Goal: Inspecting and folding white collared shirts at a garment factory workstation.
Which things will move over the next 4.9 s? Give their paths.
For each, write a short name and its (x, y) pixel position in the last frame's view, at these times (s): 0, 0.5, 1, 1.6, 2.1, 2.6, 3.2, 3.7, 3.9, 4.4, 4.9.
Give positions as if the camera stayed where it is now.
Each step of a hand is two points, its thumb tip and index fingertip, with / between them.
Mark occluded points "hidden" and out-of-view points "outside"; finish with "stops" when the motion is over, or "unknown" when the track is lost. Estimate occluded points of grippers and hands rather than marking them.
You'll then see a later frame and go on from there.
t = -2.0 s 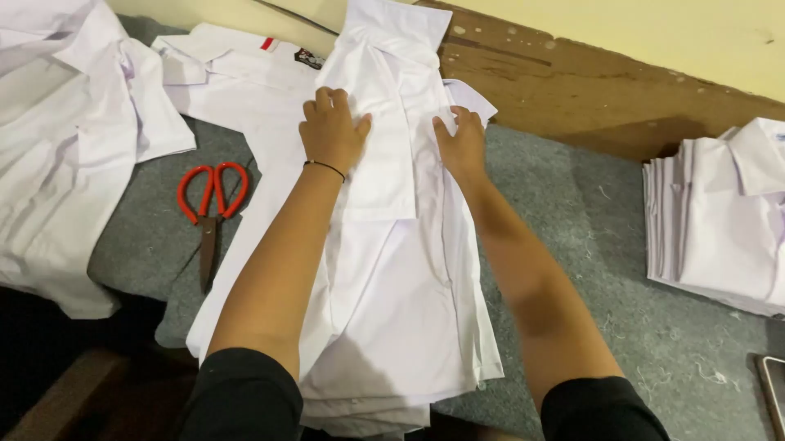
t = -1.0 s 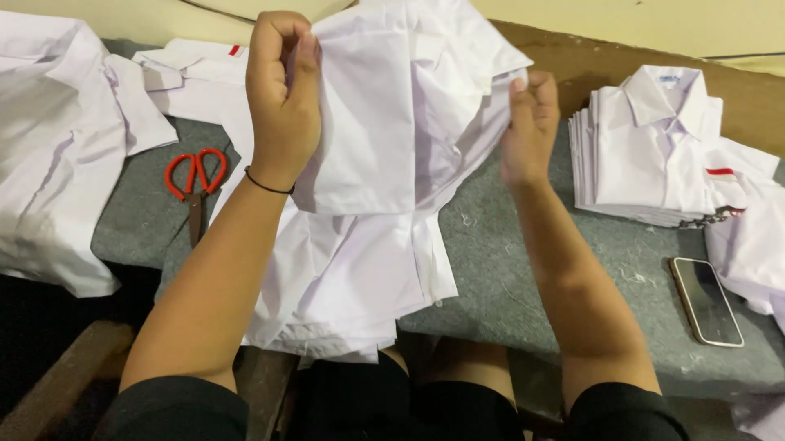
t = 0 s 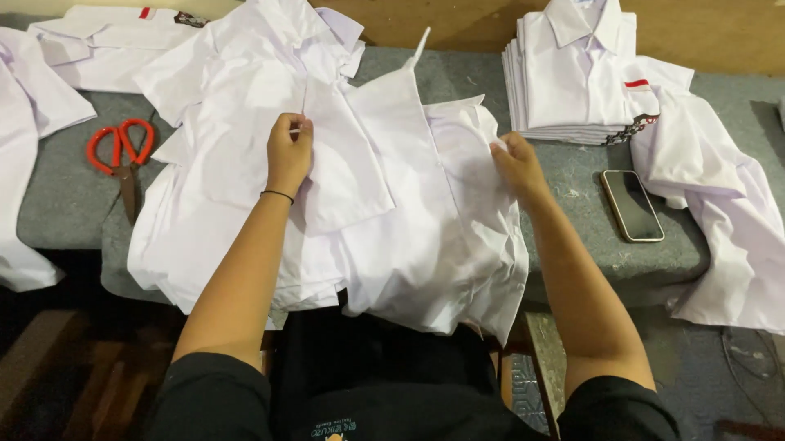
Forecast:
white collared shirt: (405, 208) (422, 210) (427, 207) (405, 215) (408, 218) (410, 207) (402, 207) (418, 195) (422, 209) (415, 190) (403, 191)
left hand: (307, 123)/(305, 123) (375, 241)/(367, 215) (362, 255)/(350, 238) (281, 244)/(290, 228) (314, 239)/(313, 231) (401, 250)/(397, 220) (368, 252)/(380, 241) (444, 221)/(446, 209) (435, 171)/(432, 144) (352, 89)/(341, 74) (346, 106)/(317, 74)
right hand: (496, 145)/(497, 150) (479, 204)/(484, 194) (476, 220)/(476, 225) (497, 231)/(506, 243) (495, 231)/(497, 241) (494, 223)/(497, 234) (490, 261)/(504, 271) (482, 146)/(487, 151) (464, 143)/(472, 147) (496, 107)/(503, 107) (474, 110)/(482, 95)

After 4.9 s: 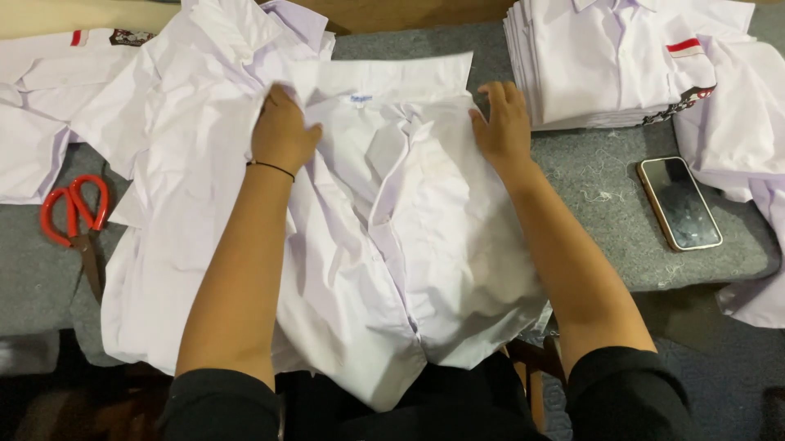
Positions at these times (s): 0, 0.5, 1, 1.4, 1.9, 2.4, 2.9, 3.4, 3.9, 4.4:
left hand: (319, 127)/(278, 93) (401, 169)/(397, 149) (402, 162)/(403, 151) (417, 179)/(415, 150) (415, 181)/(412, 150) stops
right hand: (475, 112)/(483, 94) (434, 152)/(424, 149) (443, 160)/(447, 154) (443, 163)/(445, 162) (455, 146)/(454, 144) (446, 159)/(451, 159) (449, 145)/(450, 146) (440, 162)/(444, 159) (437, 158)/(439, 157) (444, 173)/(445, 161)

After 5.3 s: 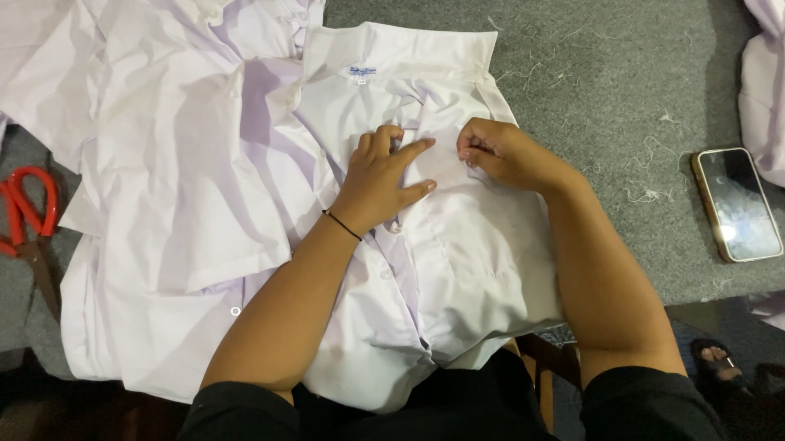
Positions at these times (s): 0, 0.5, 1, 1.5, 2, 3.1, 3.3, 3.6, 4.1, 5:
right hand: (464, 158)/(464, 155) (512, 112)/(514, 109) (489, 92)/(491, 86) (502, 85)/(499, 88) (485, 90)/(489, 89) (492, 87)/(494, 79) (499, 82)/(503, 89) (487, 69)/(485, 66) (489, 87)/(491, 88) (482, 78)/(481, 82)

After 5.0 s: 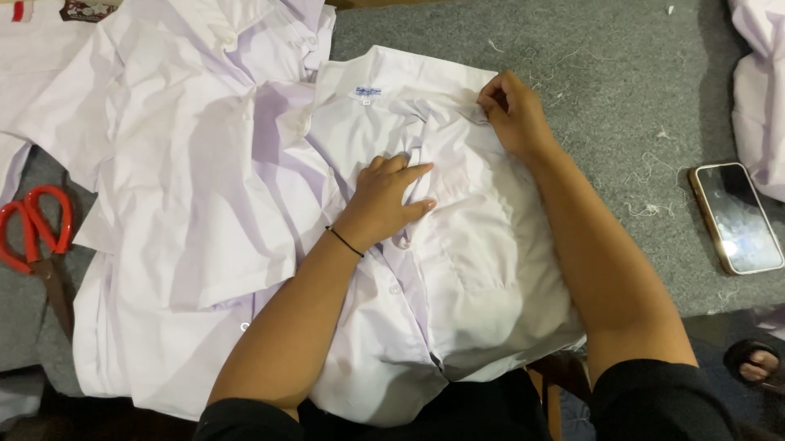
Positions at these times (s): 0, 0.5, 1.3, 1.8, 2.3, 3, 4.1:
white collared shirt: (420, 235) (420, 234) (417, 235) (412, 233) (412, 235) (412, 236) (426, 254)
left hand: (432, 204)/(430, 169) (433, 203)/(430, 168) (428, 202)/(428, 166) (399, 183)/(405, 156) (393, 179)/(399, 155) (390, 179)/(397, 154) (550, 324)/(568, 291)
right hand: (485, 99)/(484, 102) (484, 107)/(481, 96) (540, 89)/(538, 94) (499, 149)/(498, 154) (518, 166)/(535, 180) (555, 201)/(571, 217) (570, 289)/(594, 295)

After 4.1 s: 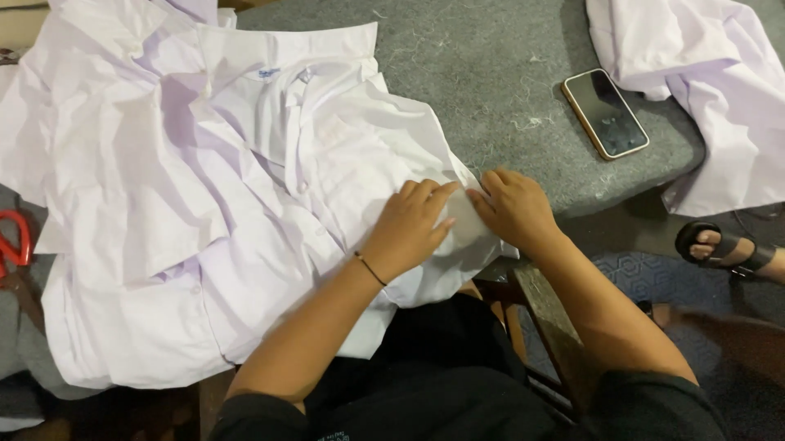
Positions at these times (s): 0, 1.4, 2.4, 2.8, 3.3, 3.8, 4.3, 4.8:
white collared shirt: (337, 190) (338, 197) (335, 195) (335, 195) (338, 194) (356, 192) (350, 181) (352, 198)
left hand: (449, 222)/(455, 190) (468, 223)/(473, 204) (461, 236)/(461, 237) (456, 236)/(463, 242) (416, 136)/(432, 121) (371, 110)/(382, 106) (283, 51)/(284, 19) (356, 137)/(357, 122)
right hand: (471, 196)/(491, 196) (503, 223)/(525, 226) (435, 142)/(429, 134) (432, 142)/(425, 119) (434, 164)/(430, 132) (443, 153)/(440, 126) (455, 153)/(448, 131) (479, 151)/(476, 157)

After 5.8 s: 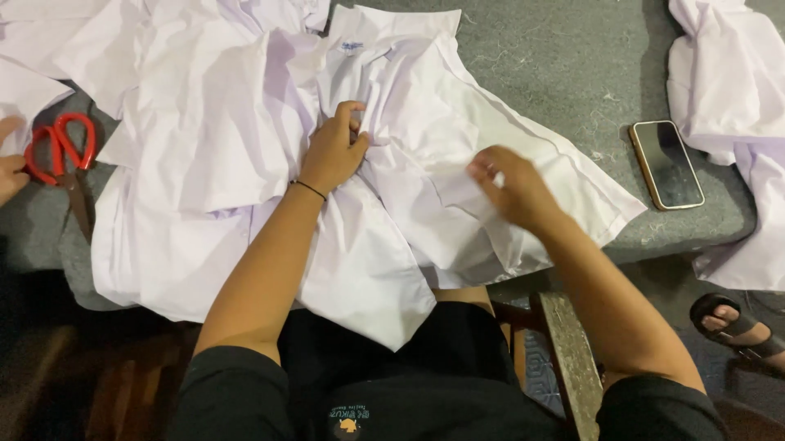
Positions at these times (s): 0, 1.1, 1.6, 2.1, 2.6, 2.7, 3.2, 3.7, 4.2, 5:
white collared shirt: (392, 178) (390, 172) (380, 170) (375, 171) (364, 161) (364, 161) (389, 155) (400, 148) (392, 142) (390, 146)
left hand: (364, 137)/(362, 109) (355, 130)/(364, 113) (353, 125)/(363, 112) (356, 133)/(361, 126) (316, 95)/(291, 62) (316, 99)/(274, 59) (244, 4)/(269, 13) (280, 43)/(281, 57) (258, 43)/(265, 43) (257, 44)/(253, 34)
right hand: (471, 170)/(476, 167) (505, 129)/(507, 129) (425, 86)/(426, 70) (395, 124)/(402, 117) (357, 130)/(358, 117) (343, 165)/(342, 140) (469, 106)/(462, 112) (455, 83)/(464, 82) (322, 67)/(318, 54) (321, 75)/(322, 72)

